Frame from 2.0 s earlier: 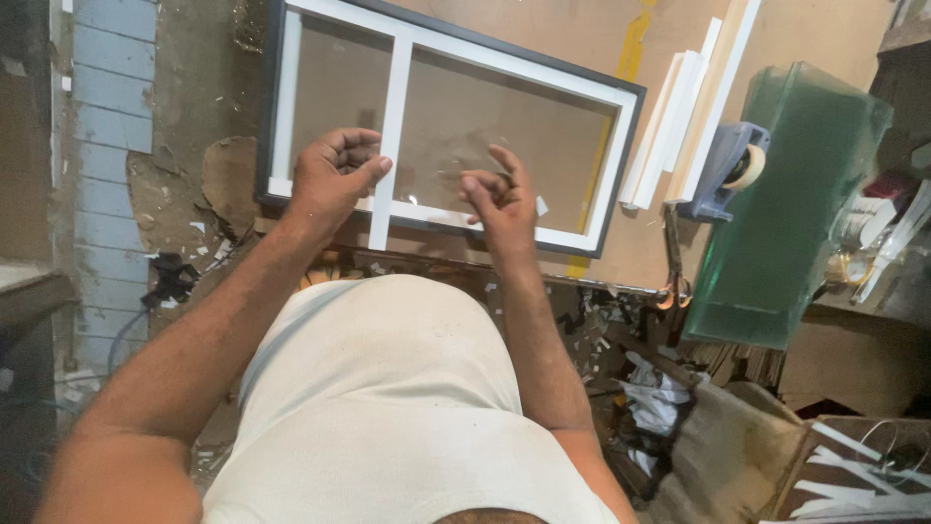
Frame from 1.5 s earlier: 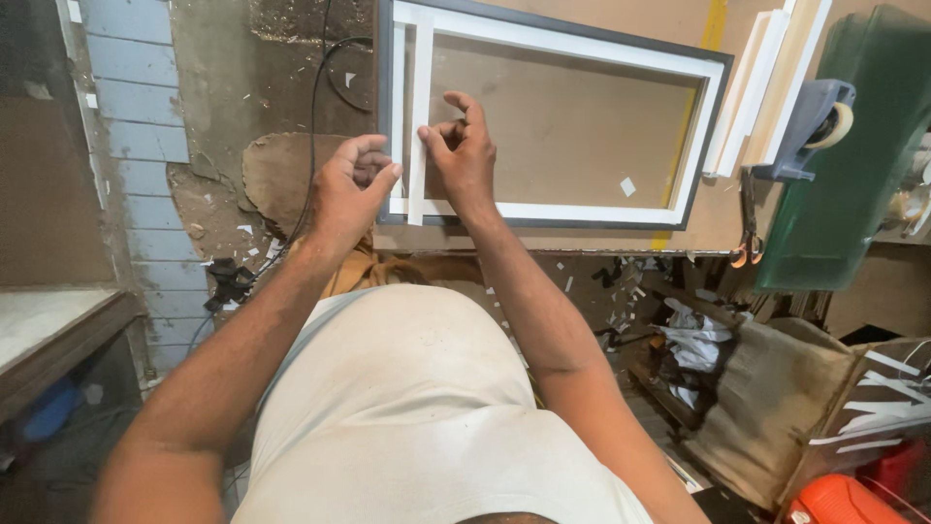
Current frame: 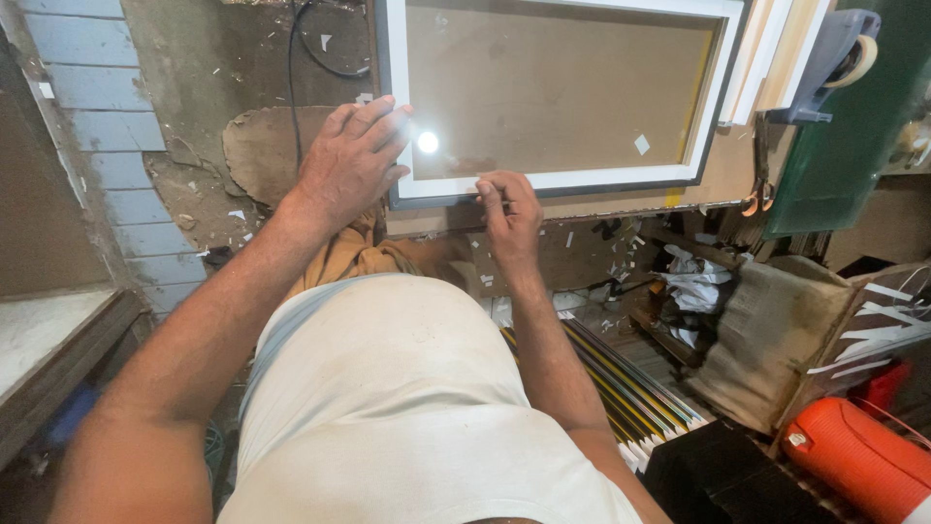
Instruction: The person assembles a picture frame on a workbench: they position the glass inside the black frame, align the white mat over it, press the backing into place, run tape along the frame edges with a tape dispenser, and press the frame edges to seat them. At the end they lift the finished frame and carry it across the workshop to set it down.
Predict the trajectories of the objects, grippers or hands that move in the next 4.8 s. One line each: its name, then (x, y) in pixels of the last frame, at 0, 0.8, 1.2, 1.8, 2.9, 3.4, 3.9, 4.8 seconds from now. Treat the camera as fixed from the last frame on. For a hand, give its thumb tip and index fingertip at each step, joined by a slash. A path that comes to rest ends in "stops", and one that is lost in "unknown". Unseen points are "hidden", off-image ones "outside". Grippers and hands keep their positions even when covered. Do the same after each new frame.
left hand: (406, 171)/(410, 127) (412, 165)/(412, 126) (404, 173)/(406, 129) (406, 174)/(412, 129) (403, 208)/(364, 153) unknown
right hand: (482, 184)/(480, 181) (411, 189)/(418, 151) (410, 185)/(443, 153) (419, 189)/(456, 168) (859, 92)/(838, 96) (864, 94)/(845, 101) (839, 101)/(839, 105) (669, 41)/(666, 37)

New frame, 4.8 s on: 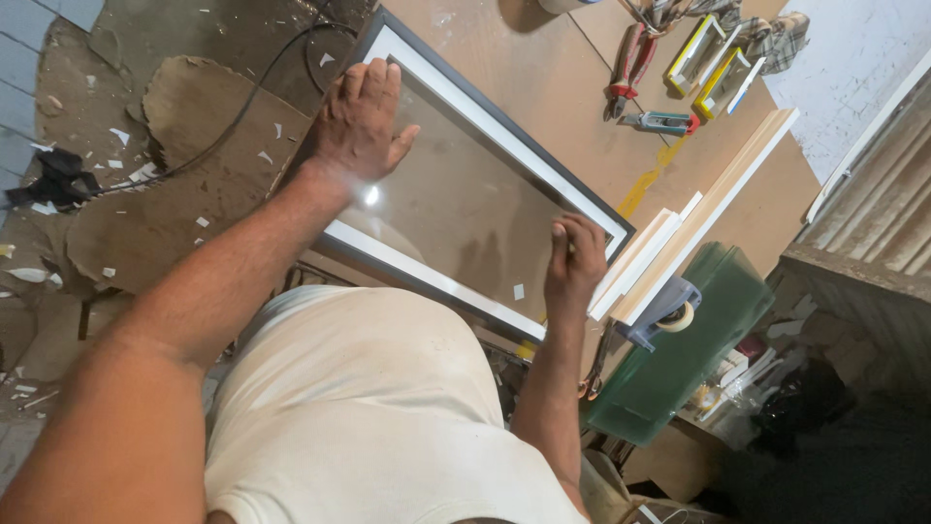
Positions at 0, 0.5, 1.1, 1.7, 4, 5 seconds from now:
left hand: (425, 126)/(404, 46) (402, 119)/(397, 30) (422, 132)/(392, 55) (426, 129)/(401, 38) (589, 507)/(610, 498) (398, 213)/(398, 207)
right hand: (558, 224)/(558, 220) (390, 13)/outside (367, 1)/outside (414, 77)/(390, 11) outside (566, 423)/(589, 415)

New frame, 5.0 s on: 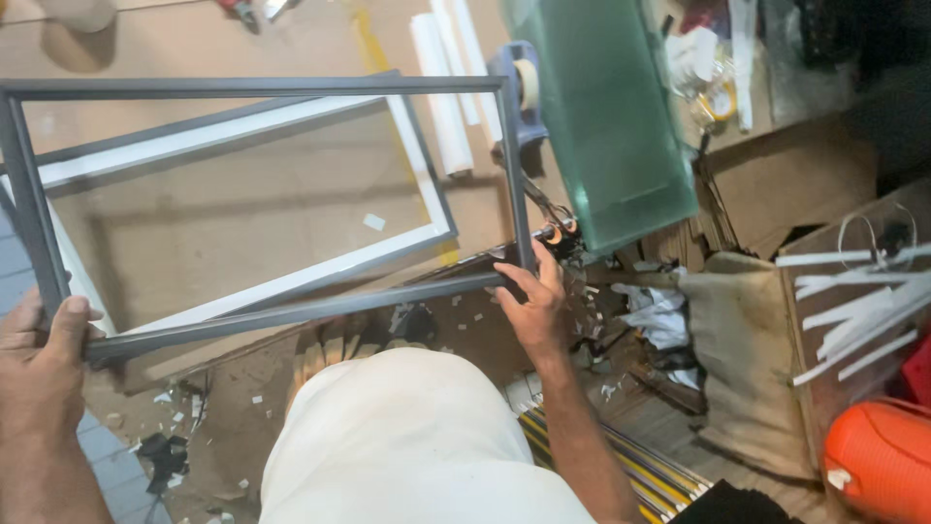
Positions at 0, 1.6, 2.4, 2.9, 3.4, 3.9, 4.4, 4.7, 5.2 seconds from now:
black rectangular picture frame: (276, 208) (243, 233) stops
clear glass pane: (604, 114) (583, 129) (590, 109) (469, 178) (246, 256) (230, 239) stops
right hand: (500, 291)/(500, 264) (647, 226)/(667, 243) (725, 231)/(715, 230) (764, 228)/(752, 210) (439, 204)/(441, 175) (409, 201)/(409, 173) (412, 205)/(409, 174) (415, 207)/(413, 174) (439, 235)/(446, 216)

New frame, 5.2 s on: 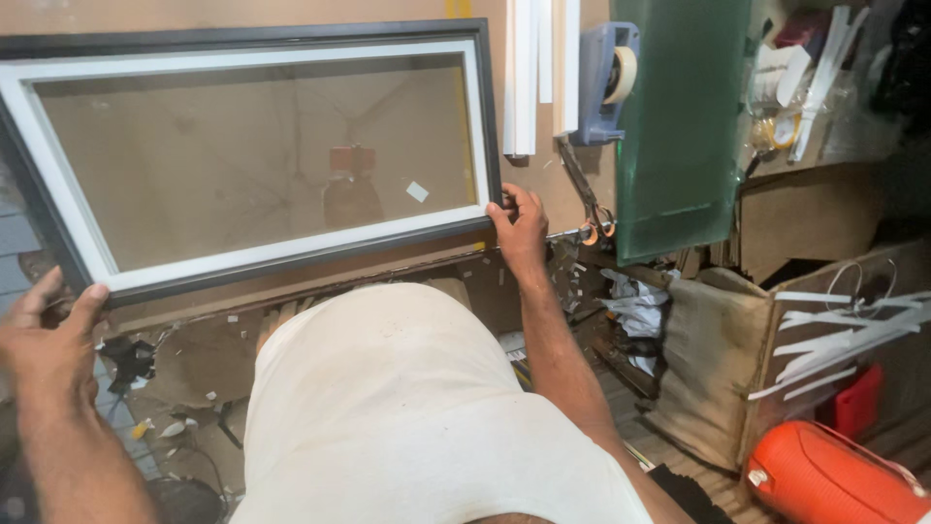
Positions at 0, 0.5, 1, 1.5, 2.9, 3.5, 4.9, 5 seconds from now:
long white mat strip: (570, 58) (571, 54) (576, 43) (204, 170) (285, 216) (296, 250) (308, 249) (308, 249)
long white mat strip: hidden hidden hidden (533, 47) (533, 47) (533, 47) (610, 15) (625, 8)
left hand: (111, 275)/(71, 247) (111, 277)/(58, 251) (104, 272)/(52, 256) (318, 243)/(290, 207) (94, 283)/(81, 260) (124, 300)/(92, 289) (136, 362)/(6, 378) (133, 362)/(17, 370)
right hand: (493, 203)/(504, 185) (562, 115)/(580, 132) (574, 112)/(588, 126) (431, 272)/(442, 260) (488, 193)/(489, 188) (495, 211)/(512, 173) (564, 117)/(584, 134) (581, 114)/(598, 129)

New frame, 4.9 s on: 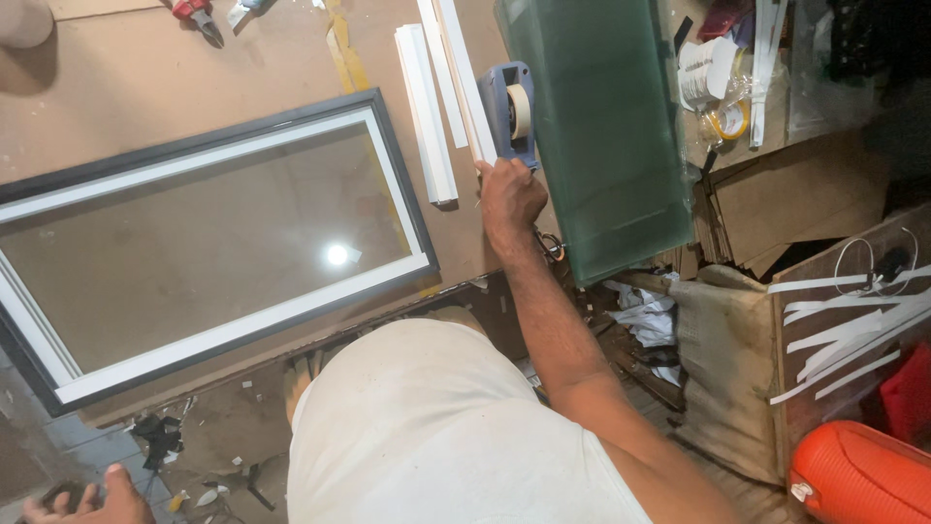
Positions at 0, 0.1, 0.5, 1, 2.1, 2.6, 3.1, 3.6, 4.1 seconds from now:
long white mat strip: (465, 73) (468, 68) (141, 187) (166, 213) (183, 164) (183, 164) (183, 164) (183, 164) hidden
short white mat strip: hidden hidden hidden (366, 94) (366, 94) (403, 119) (426, 134) (407, 169) (372, 192)
left hand: (107, 457)/outside (100, 458)/outside (262, 293)/(213, 263) outside outside (41, 382)/(2, 382) (122, 359)/(90, 351) (345, 242)/(331, 228) (373, 234)/(365, 206)
right hand: (475, 161)/(499, 173) (482, 158)/(504, 168) (331, 270)/(327, 263) (368, 128)/(373, 125) (416, 150)/(440, 151) (429, 179)/(448, 172) (443, 174)/(454, 172) (426, 222)/(425, 226) (399, 251)/(418, 239)

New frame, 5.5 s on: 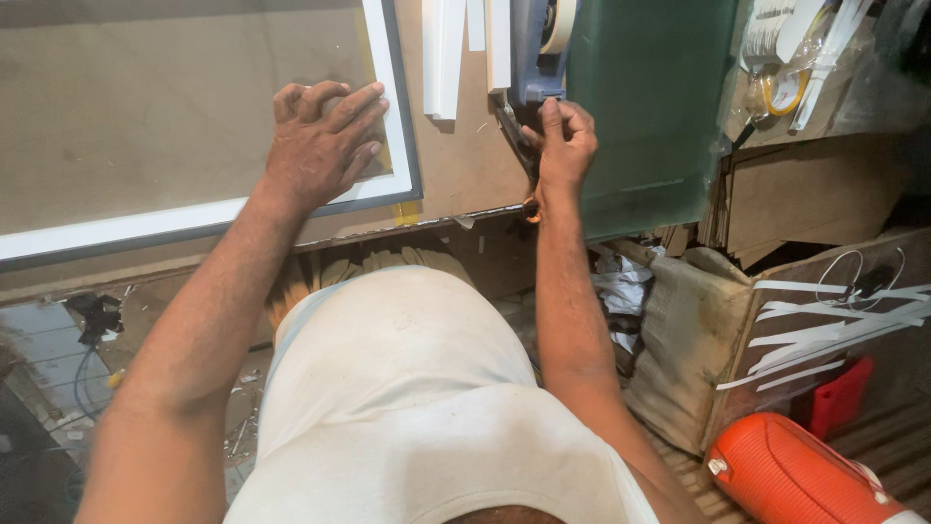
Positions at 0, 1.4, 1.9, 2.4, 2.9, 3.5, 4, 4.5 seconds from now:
short white mat strip: (386, 80) (387, 47) (384, 44) (385, 60) stops
left hand: (376, 144)/(382, 103) (373, 181)/(383, 101) (373, 180)/(380, 102) (374, 183)/(380, 98) (379, 174)/(386, 95) (380, 181)/(385, 106) (366, 62)/(348, 24) (363, 24)/outside
right hand: (555, 87)/(544, 97) (389, 178)/(400, 157) (388, 179)/(394, 152) (407, 167)/(434, 138) (551, 47)/(543, 61) (552, 83)/(551, 92) (496, 107)/(495, 110) outside

